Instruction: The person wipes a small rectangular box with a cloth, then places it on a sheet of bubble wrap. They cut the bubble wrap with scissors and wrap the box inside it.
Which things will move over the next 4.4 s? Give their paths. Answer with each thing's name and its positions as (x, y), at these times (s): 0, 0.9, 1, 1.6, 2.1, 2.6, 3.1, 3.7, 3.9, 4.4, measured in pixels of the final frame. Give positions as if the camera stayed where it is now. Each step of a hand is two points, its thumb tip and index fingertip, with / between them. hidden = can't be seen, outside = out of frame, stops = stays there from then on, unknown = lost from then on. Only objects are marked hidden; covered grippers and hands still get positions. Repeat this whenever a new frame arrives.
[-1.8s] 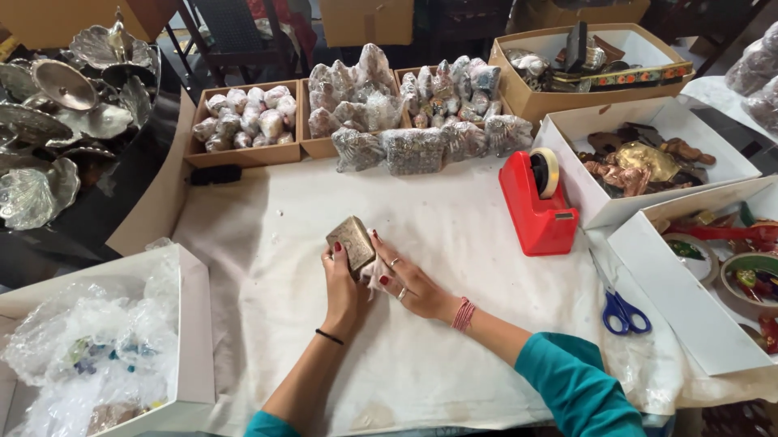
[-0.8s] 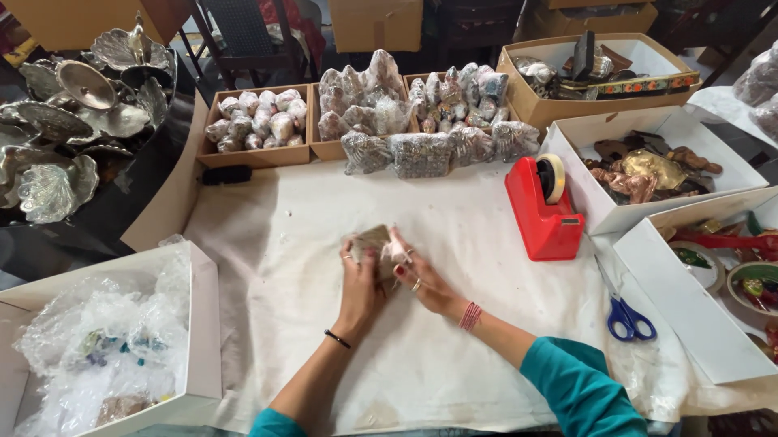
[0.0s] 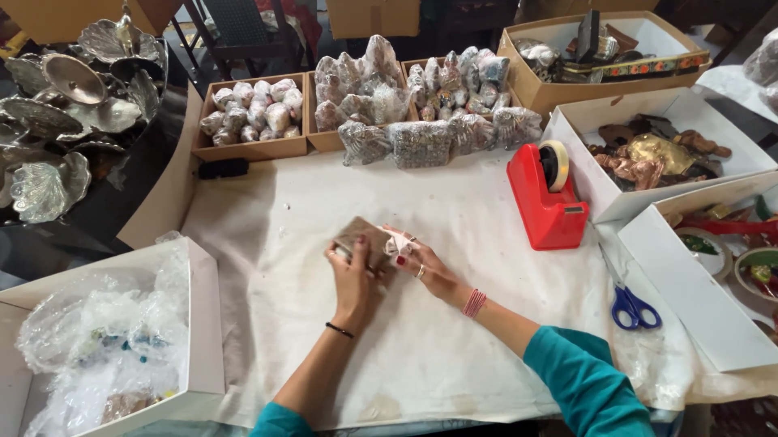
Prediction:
small rectangular ornate metal box: (362, 242) (370, 249) (381, 250) (383, 250) (372, 250) (374, 258) (381, 256) (383, 253) (378, 256) (367, 254)
pale pink wiping cloth: (400, 246) (400, 255) (408, 248) (418, 237) (392, 238) (387, 242) (394, 241) (378, 243) (393, 240) (386, 237)
left hand: (365, 242)/(350, 235) (366, 250)/(350, 233) (359, 248)/(356, 240) (372, 254)/(368, 239) (369, 257)/(364, 239) (399, 269)/(375, 244) (404, 274)/(370, 243) (388, 274)/(365, 247) (401, 270)/(367, 245) (386, 263)/(366, 242)
right hand: (395, 260)/(383, 230) (390, 262)/(385, 237) (410, 255)/(395, 240) (411, 243)/(404, 230) (396, 263)/(380, 242) (390, 267)/(372, 242) (399, 252)/(388, 223) (366, 308)/(360, 249) (384, 269)/(388, 220) (382, 287)/(377, 239)

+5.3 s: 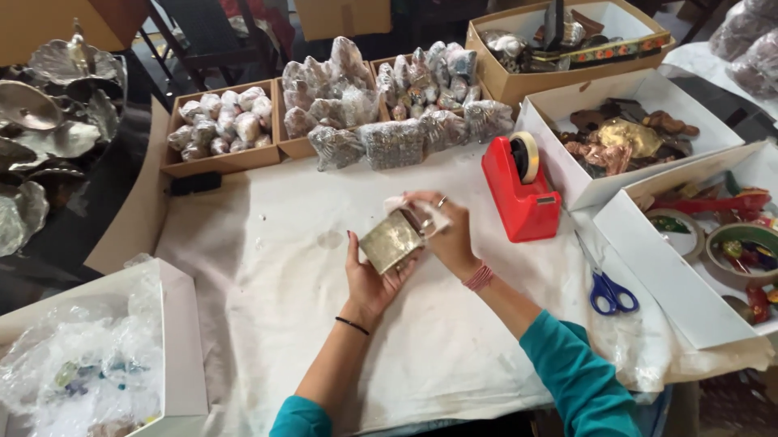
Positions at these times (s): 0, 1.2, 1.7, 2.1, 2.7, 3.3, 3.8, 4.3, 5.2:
small rectangular ornate metal box: (391, 240) (376, 258) (374, 259) (376, 261) (384, 239) (376, 258) (370, 256) (380, 236) (367, 255)
pale pink wiping cloth: (423, 214) (388, 245) (377, 238) (382, 238) (367, 245) (377, 233) (373, 240) (356, 250) (391, 246)
left hand: (347, 234)/(399, 228) (345, 240)/(381, 231) (350, 239)/(385, 228) (350, 240)/(380, 234) (347, 237)/(392, 226) (353, 239)/(384, 228) (347, 235)/(384, 226) (342, 240)/(377, 238) (348, 248)/(361, 219)
right hand: (412, 209)/(408, 198) (390, 255)/(379, 221) (383, 261)/(366, 227) (384, 257)/(370, 221) (367, 291)/(349, 253) (379, 251)/(365, 218) (381, 259)/(372, 221) (368, 288)/(344, 253) (388, 242)/(384, 234)

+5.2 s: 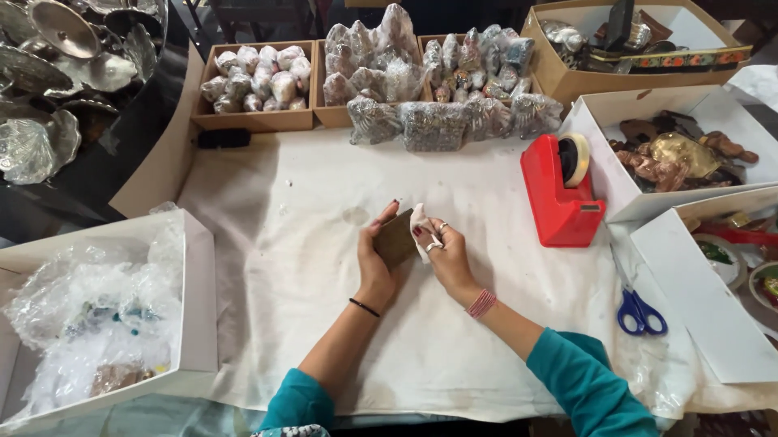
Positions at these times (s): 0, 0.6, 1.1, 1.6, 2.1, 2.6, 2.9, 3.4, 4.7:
small rectangular ornate metal box: (396, 238) (396, 244) (429, 240) (415, 228) (411, 220) (415, 231) (415, 234) (405, 220) (408, 219)
pale pink wiping cloth: (421, 232) (425, 241) (447, 217) (434, 225) (432, 231) (442, 219) (439, 215) (438, 223) (568, 274)
left hand: (379, 228)/(395, 201) (384, 227)/(393, 206) (425, 234)/(429, 236) (411, 229)/(400, 219) (406, 226)/(392, 213) (409, 227)/(411, 228) (403, 224)/(402, 227) (386, 220)/(388, 221) (410, 232)/(395, 212)
right hand: (420, 227)/(415, 219) (420, 233)/(424, 232) (454, 206)/(442, 208) (432, 220)/(424, 222) (432, 223)/(425, 218) (437, 210)/(423, 220) (441, 214)/(427, 216) (432, 217)/(423, 217) (549, 214)/(574, 229)

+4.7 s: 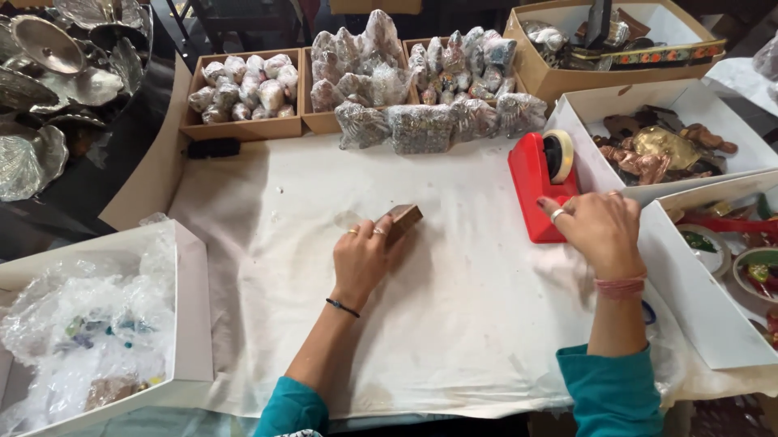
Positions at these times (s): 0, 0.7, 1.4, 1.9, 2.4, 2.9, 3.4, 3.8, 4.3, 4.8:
crumpled piece of clear plastic wrap: (67, 302) (67, 302) (67, 302) (67, 302) (4, 306) outside (18, 304) outside (4, 303) outside
left hand: (399, 235)/(384, 215) (392, 241)/(370, 213) (39, 289)/(20, 288) outside outside outside (53, 295)/(56, 286) (21, 294)/(22, 299) (29, 273)/(44, 266) (70, 292)/(53, 277)
right hand: (537, 212)/(563, 226) (399, 248)/(395, 209) (404, 248)/(402, 212) stops

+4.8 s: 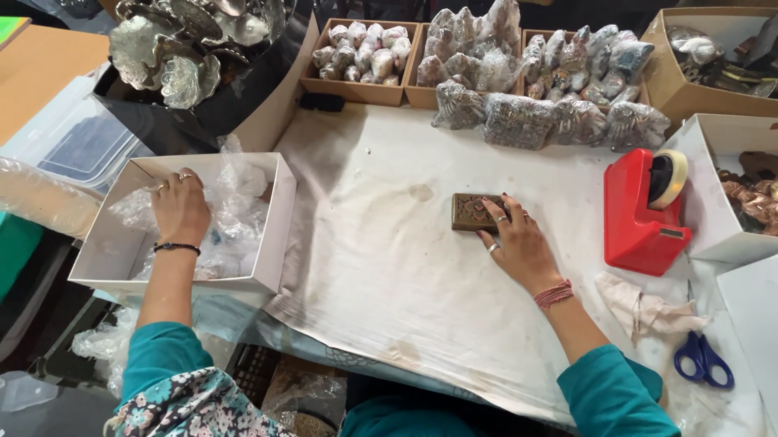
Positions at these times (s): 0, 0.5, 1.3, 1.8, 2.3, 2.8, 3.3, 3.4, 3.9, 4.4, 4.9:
sheet of bubble wrap: (239, 194) (241, 184) (255, 196) (382, 201) (460, 246) (477, 254) (464, 226) (464, 223) (467, 222) (476, 237) (474, 231)
crumpled piece of clear plastic wrap: (143, 209) (160, 193) stops
left hand: (203, 199)/(194, 185) (250, 184)/(227, 174) (266, 208)/(255, 180) (258, 196)/(246, 187) (431, 215)/(406, 177) (433, 237)/(422, 232) (394, 180)/(393, 180) (391, 173)/(392, 176) (384, 179)/(377, 188) (428, 228)/(394, 229) (395, 193)/(390, 201)
right hand: (481, 235)/(488, 199) (482, 235)/(491, 197) (281, 188)/(260, 178) (451, 189)/(443, 184) (523, 232)/(511, 233) (548, 216)/(537, 224) (532, 232)/(537, 223) (537, 228)/(539, 220) (542, 219)/(555, 223) (469, 267)/(485, 234) (467, 278)/(454, 265)

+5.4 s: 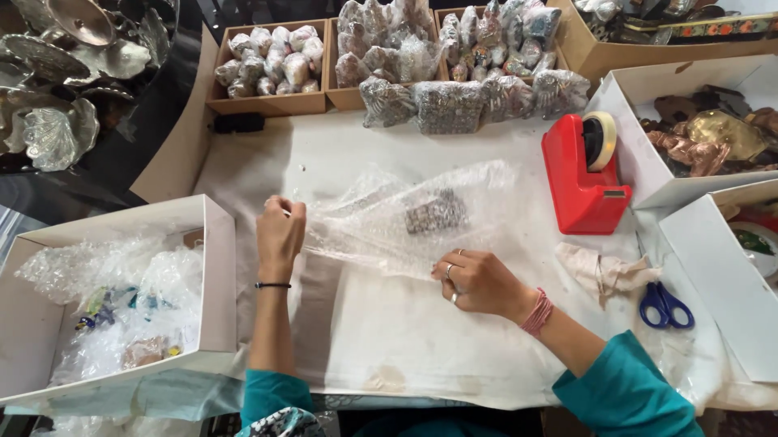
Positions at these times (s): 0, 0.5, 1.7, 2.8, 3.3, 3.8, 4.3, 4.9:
sheet of bubble wrap: (407, 225) (409, 254) (418, 253) (411, 256) stops
left hand: (297, 203)/(298, 210) (289, 199)/(294, 210) (451, 262)/(410, 200) (455, 271)/(400, 203) (457, 270)/(403, 204) stops
right hand: (448, 278)/(440, 275) (453, 262)/(455, 240) (442, 275)/(453, 214) (657, 348)/(655, 335) (664, 349)/(665, 327) (433, 323)/(420, 307) (456, 414)/(441, 400) (455, 436)/(463, 422)

